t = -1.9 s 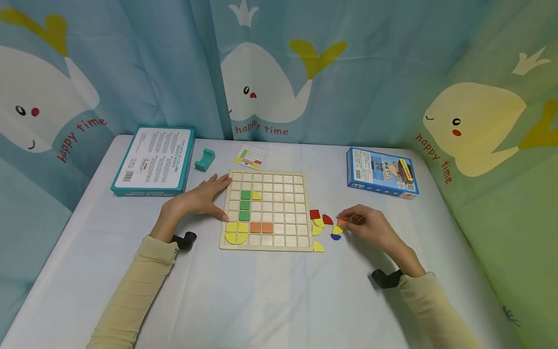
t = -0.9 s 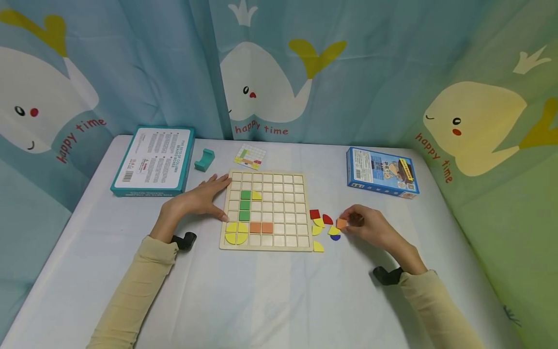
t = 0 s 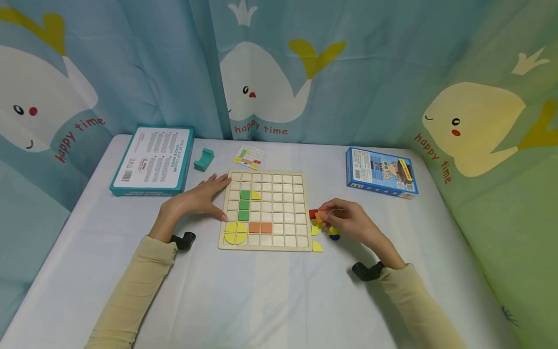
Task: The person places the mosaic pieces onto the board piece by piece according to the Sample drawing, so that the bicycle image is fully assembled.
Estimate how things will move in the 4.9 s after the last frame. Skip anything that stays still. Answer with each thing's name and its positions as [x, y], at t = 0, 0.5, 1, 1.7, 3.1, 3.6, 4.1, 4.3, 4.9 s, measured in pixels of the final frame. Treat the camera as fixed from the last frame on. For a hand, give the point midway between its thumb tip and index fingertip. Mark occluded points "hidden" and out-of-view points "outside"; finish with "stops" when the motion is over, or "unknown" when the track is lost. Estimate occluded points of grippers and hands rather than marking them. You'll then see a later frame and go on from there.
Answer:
orange square tile: [322, 216] [302, 219] [287, 224] [278, 227] stops
red quarter-circle tile: hidden hidden hidden hidden hidden [325, 217] [326, 219] [325, 218] [311, 213]
right hand: [333, 215] [317, 219] [301, 224] [290, 228] [326, 222] [333, 216] [337, 219] [336, 219] [322, 212]

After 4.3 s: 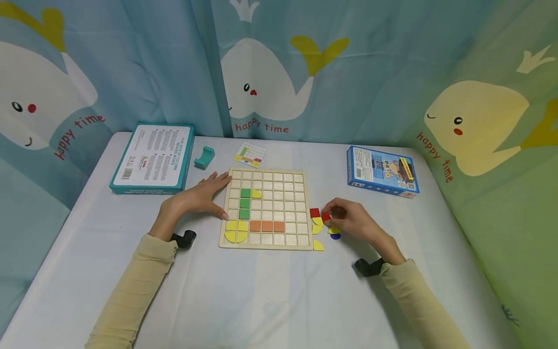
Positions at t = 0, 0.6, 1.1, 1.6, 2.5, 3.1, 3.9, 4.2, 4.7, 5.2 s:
red quarter-circle tile: [326, 217] [312, 212] [296, 213] [291, 218] stops
red square tile: [315, 212] hidden hidden hidden hidden [315, 212] [315, 213] [310, 215] [304, 216] [302, 217]
right hand: [337, 218] [323, 211] [308, 212] [302, 215] [319, 212] [325, 213] [326, 211] [322, 210] [315, 212] [313, 215]

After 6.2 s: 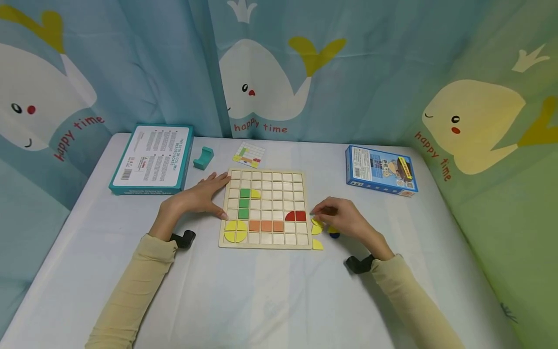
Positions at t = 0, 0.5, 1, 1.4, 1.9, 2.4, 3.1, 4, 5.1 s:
yellow quarter-circle tile: [316, 222] [317, 221] [318, 222] [317, 223] [311, 215] [300, 220] [292, 227] stops
right hand: [325, 216] [332, 221] [331, 223] [331, 222] [321, 213] [313, 218] [304, 225] [304, 224] [327, 232]

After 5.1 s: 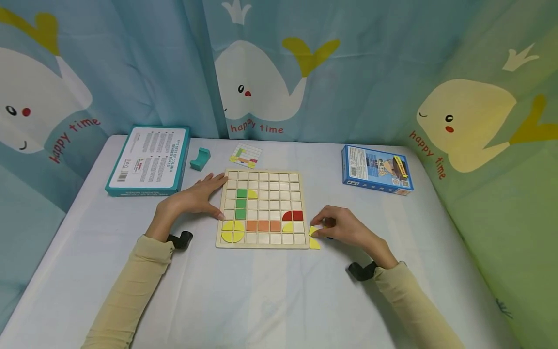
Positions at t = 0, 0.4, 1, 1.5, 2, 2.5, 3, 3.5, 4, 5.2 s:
yellow quarter-circle tile: [313, 231] [313, 229] [302, 225] [298, 227] stops
yellow quarter-circle tile: [314, 244] [314, 244] [314, 244] [314, 244] [314, 244] [314, 244] [314, 243] [314, 241] [316, 239] [293, 234]
right hand: [324, 231] [323, 231] [312, 227] [308, 225] [309, 225] [321, 231] [323, 244] [324, 244] [325, 241] [303, 231]

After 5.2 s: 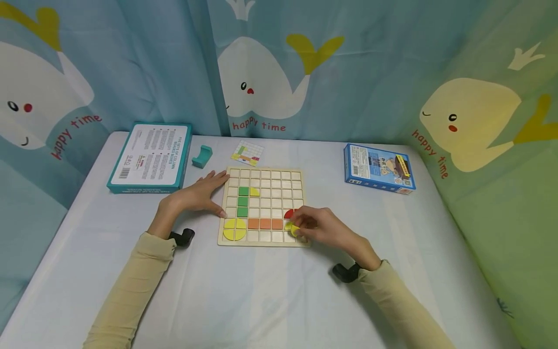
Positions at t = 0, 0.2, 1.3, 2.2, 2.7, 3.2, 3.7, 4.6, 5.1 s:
yellow quarter-circle tile: hidden hidden hidden [324, 228] [322, 230] [311, 231] [302, 235] stops
right hand: [305, 230] [301, 234] [306, 232] [335, 230] [332, 231] [325, 229] [315, 233] [318, 228] [335, 231]

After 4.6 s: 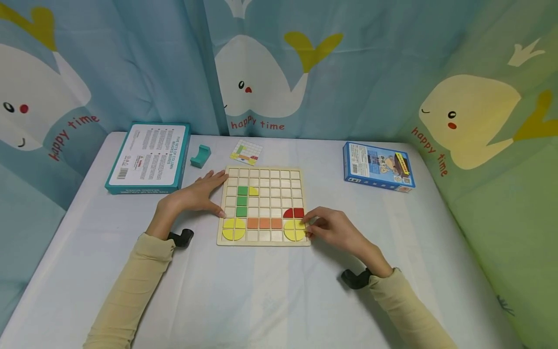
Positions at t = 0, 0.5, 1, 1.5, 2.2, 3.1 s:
blue semicircle tile: [330, 238] [330, 238] [331, 234] [326, 233] [301, 232] [268, 234]
right hand: [317, 227] [334, 230] [342, 235] [337, 238] [314, 232] [281, 235]

